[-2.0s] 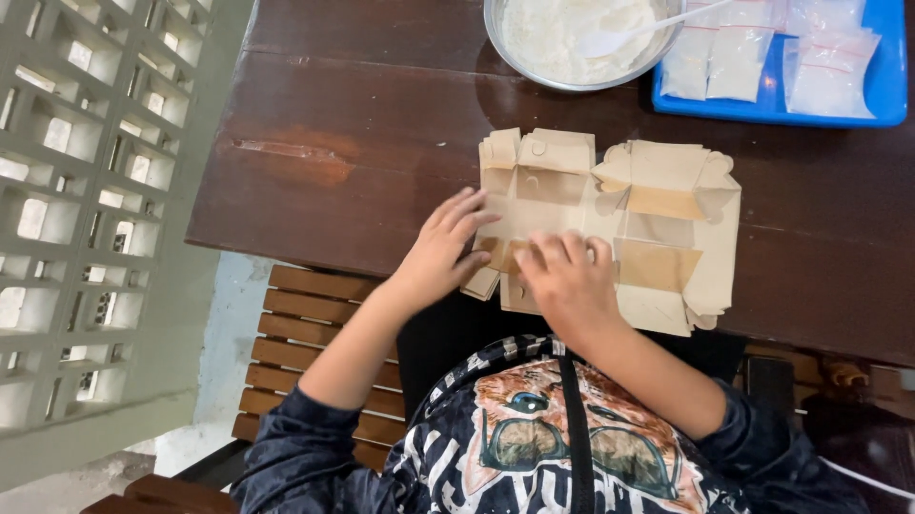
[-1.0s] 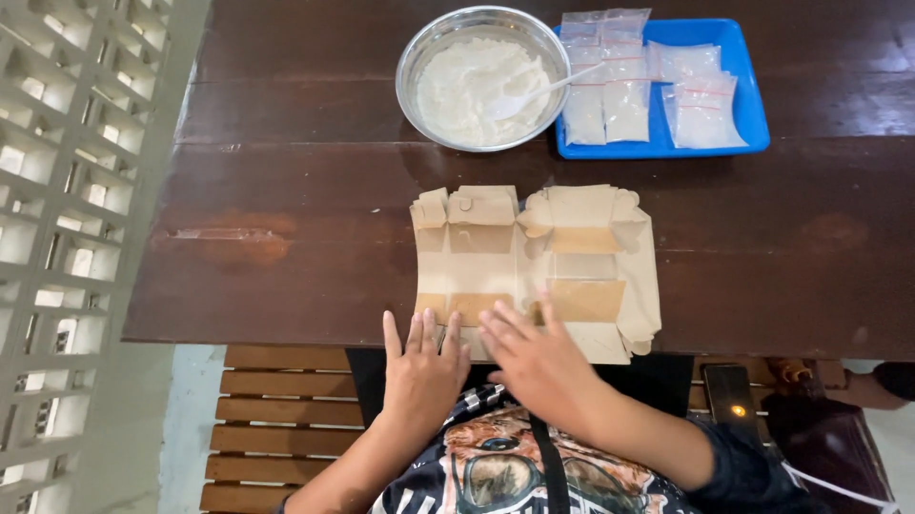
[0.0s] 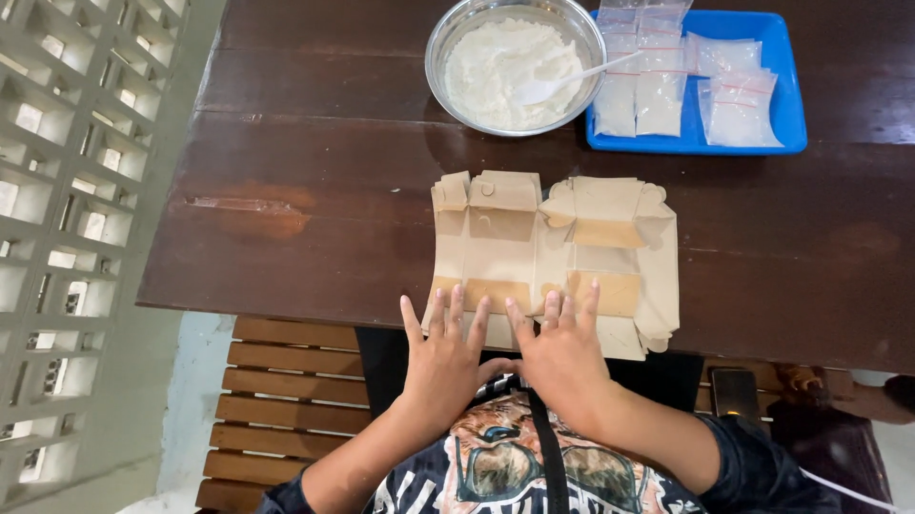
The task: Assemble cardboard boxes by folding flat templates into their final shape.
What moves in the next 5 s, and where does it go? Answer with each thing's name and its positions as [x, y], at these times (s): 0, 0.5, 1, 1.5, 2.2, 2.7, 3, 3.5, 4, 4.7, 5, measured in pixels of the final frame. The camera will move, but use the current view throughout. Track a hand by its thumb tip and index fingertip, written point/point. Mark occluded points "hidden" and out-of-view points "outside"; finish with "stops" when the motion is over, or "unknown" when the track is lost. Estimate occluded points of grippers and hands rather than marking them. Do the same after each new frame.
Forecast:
left hand: [517, 368]/[485, 298] [521, 375]/[492, 300] [515, 337]/[490, 305] [517, 320]/[505, 302] [575, 299]/[586, 268] [591, 330]/[622, 229] [590, 326]/[623, 228] [591, 326]/[621, 229] [593, 323]/[624, 227] [626, 291]/[620, 202] [615, 253]/[616, 192]
right hand: [506, 370]/[509, 302] [559, 396]/[564, 312] [601, 348]/[603, 297] [645, 321]/[656, 344] [671, 301]/[698, 274] [663, 330]/[712, 278] [658, 334]/[704, 279] [660, 335]/[703, 276] [617, 323]/[659, 266] [628, 323]/[622, 268] [584, 359]/[602, 298]

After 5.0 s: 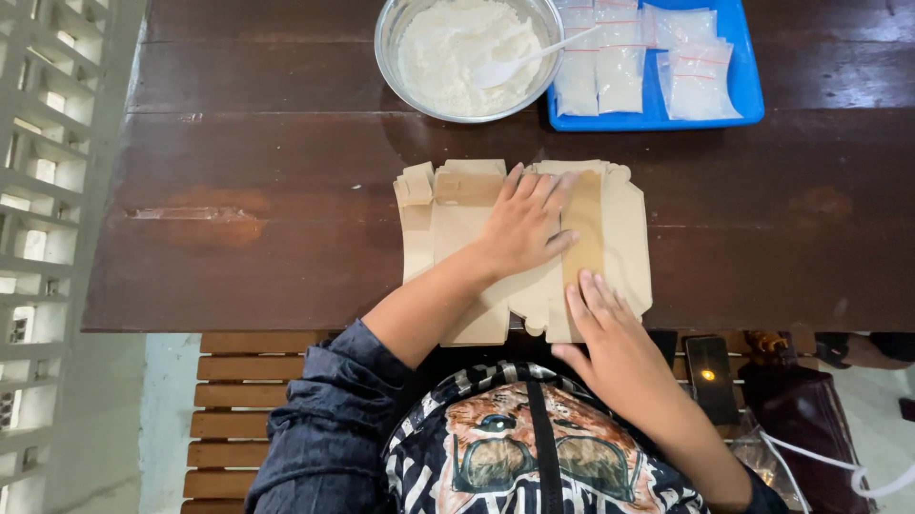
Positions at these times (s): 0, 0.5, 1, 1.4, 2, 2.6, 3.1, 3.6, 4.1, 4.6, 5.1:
brown cardboard box template: [503, 251] [498, 250] [500, 251] [501, 251] [500, 251] [508, 250] [557, 254] [528, 250] [516, 249] stops
left hand: [577, 239]/[572, 176] [567, 234]/[568, 176] [555, 226]/[570, 176] [556, 263]/[565, 196] [543, 327]/[533, 218] [547, 321]/[532, 215] [561, 328]/[566, 223] [544, 294]/[549, 230] [483, 240]/[496, 215] [503, 242]/[485, 174] [504, 244]/[491, 178]
right hand: [551, 349]/[565, 286] [540, 312]/[571, 237] [536, 319]/[575, 237] [552, 385]/[585, 301] [542, 289]/[580, 234] [618, 243]/[631, 183] [664, 236]/[667, 177] [613, 285]/[584, 202] [503, 299]/[534, 227] [502, 366]/[524, 280] [527, 302]/[531, 243]

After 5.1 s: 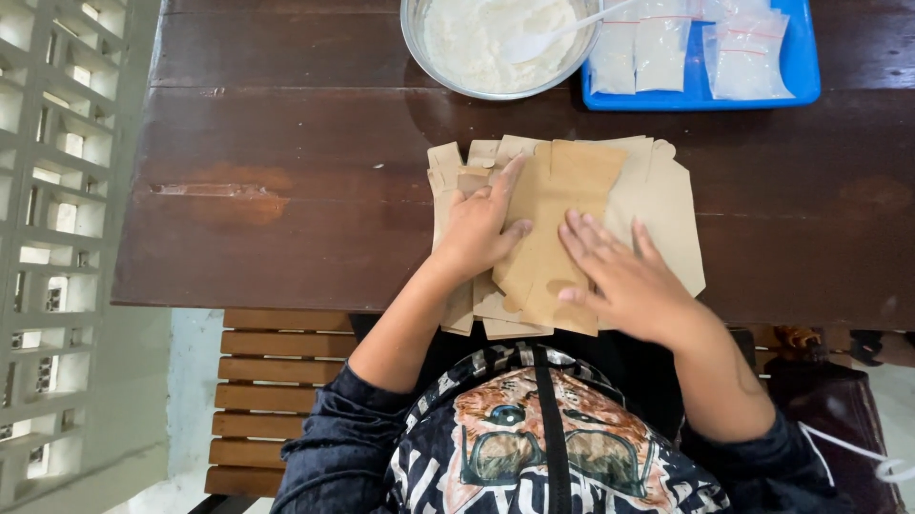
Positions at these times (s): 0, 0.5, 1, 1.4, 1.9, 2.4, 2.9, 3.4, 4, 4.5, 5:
brown cardboard box template: [543, 234] [543, 232] [543, 232] [543, 232] [542, 232] [543, 232] [544, 231] [546, 233] [603, 227] [659, 222] [564, 240]
left hand: [528, 228]/[518, 158] [530, 228]/[519, 159] [531, 227]/[520, 158] [530, 227]/[520, 156] [530, 228]/[519, 158] [531, 227]/[521, 158] [532, 227]/[521, 157] [535, 225]/[522, 154] [588, 323]/[595, 240] [593, 305]/[596, 234] [567, 302]/[573, 238]
right hand: [552, 291]/[558, 228] [556, 301]/[590, 230] [558, 338]/[592, 263] [562, 244]/[607, 184] [552, 337]/[589, 262] [557, 325]/[591, 258] [563, 247]/[608, 190] [546, 360]/[584, 284] [662, 295]/[723, 237] [798, 266]/[795, 245] [570, 328]/[576, 252]

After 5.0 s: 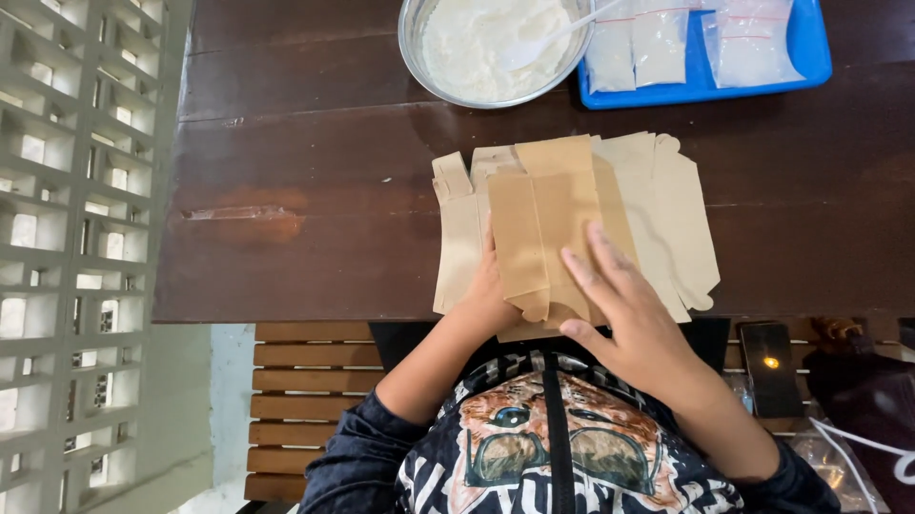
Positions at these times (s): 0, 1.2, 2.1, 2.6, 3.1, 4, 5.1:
brown cardboard box template: [555, 236] [537, 239] [533, 245] [536, 239] [533, 243] [536, 241] [542, 246]
left hand: [565, 298]/[567, 234] [499, 240]/[495, 172] [500, 247]/[498, 181] [492, 245]/[492, 178] stops
right hand: [560, 322]/[564, 246] [562, 280]/[584, 205] [547, 282]/[572, 205] [550, 402]/[548, 305] [542, 292]/[562, 218] [562, 369]/[563, 288] [562, 364]/[563, 283]

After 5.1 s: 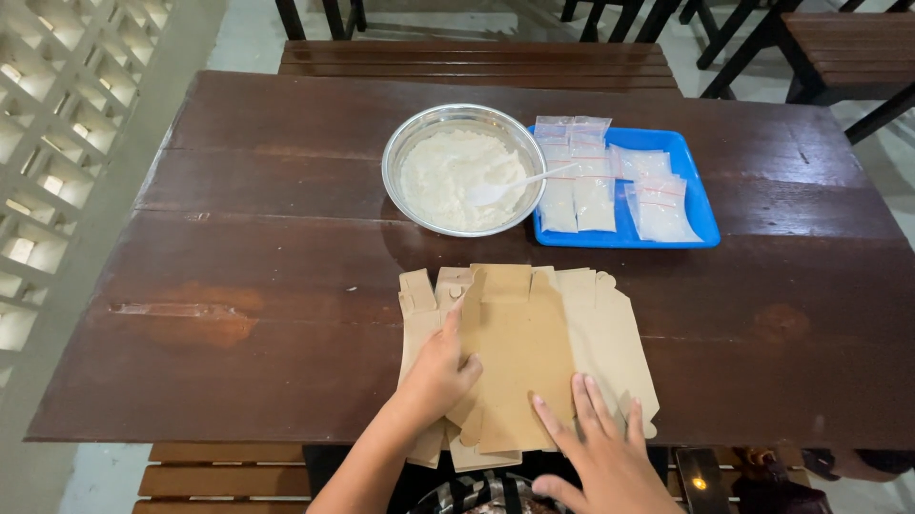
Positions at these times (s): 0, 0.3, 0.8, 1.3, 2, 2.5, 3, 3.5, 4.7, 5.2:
brown cardboard box template: [512, 358] [507, 359] [508, 361] [517, 361] [513, 362] [516, 362] [513, 361] [535, 346] [471, 350] [460, 362]
left hand: [471, 359]/[465, 294] [473, 361]/[471, 295] [471, 361]/[472, 294] [475, 362]/[477, 293] [478, 362]/[476, 294] [476, 364]/[475, 295] [481, 363]/[479, 299] [509, 398]/[510, 307] [531, 395]/[517, 333] [446, 322]/[442, 278]
right hand: [527, 480]/[533, 396] [513, 392]/[527, 327] [525, 450]/[537, 371] [528, 458]/[540, 378] [520, 424]/[535, 350] [518, 464]/[530, 384] [505, 375]/[518, 312] [542, 419]/[544, 341] [555, 441]/[536, 359] [505, 441]/[522, 346]

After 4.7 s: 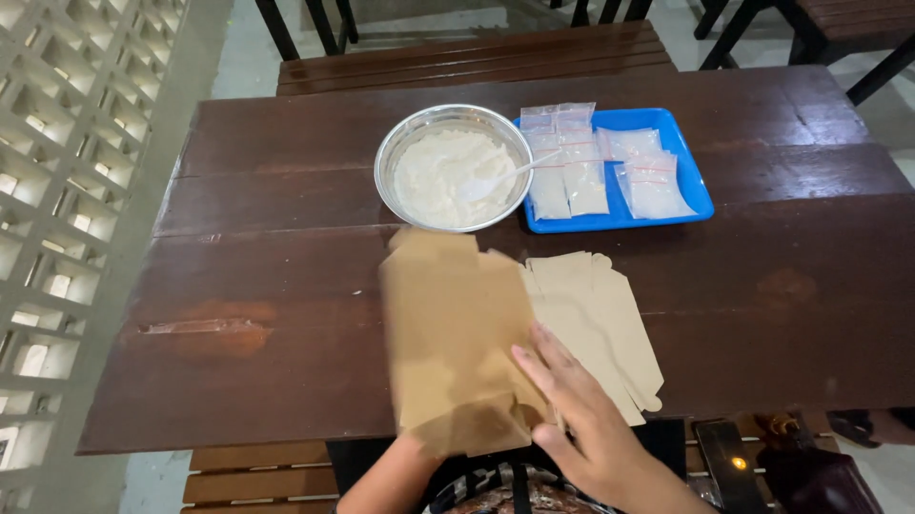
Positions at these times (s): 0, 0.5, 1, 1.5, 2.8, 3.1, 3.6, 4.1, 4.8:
brown cardboard box template: [460, 346] [451, 358] [442, 361] stops
left hand: [530, 386]/[511, 325] [437, 321]/[431, 277] [335, 275]/[347, 237] [542, 417]/[512, 342] [508, 381]/[492, 331] stops
right hand: [536, 428]/[518, 349] [495, 432]/[508, 338] [478, 466]/[485, 364] [484, 460]/[485, 359] [487, 438]/[494, 324] [477, 372]/[491, 295] [487, 442]/[507, 352] [501, 485]/[516, 383] [473, 370]/[499, 299]

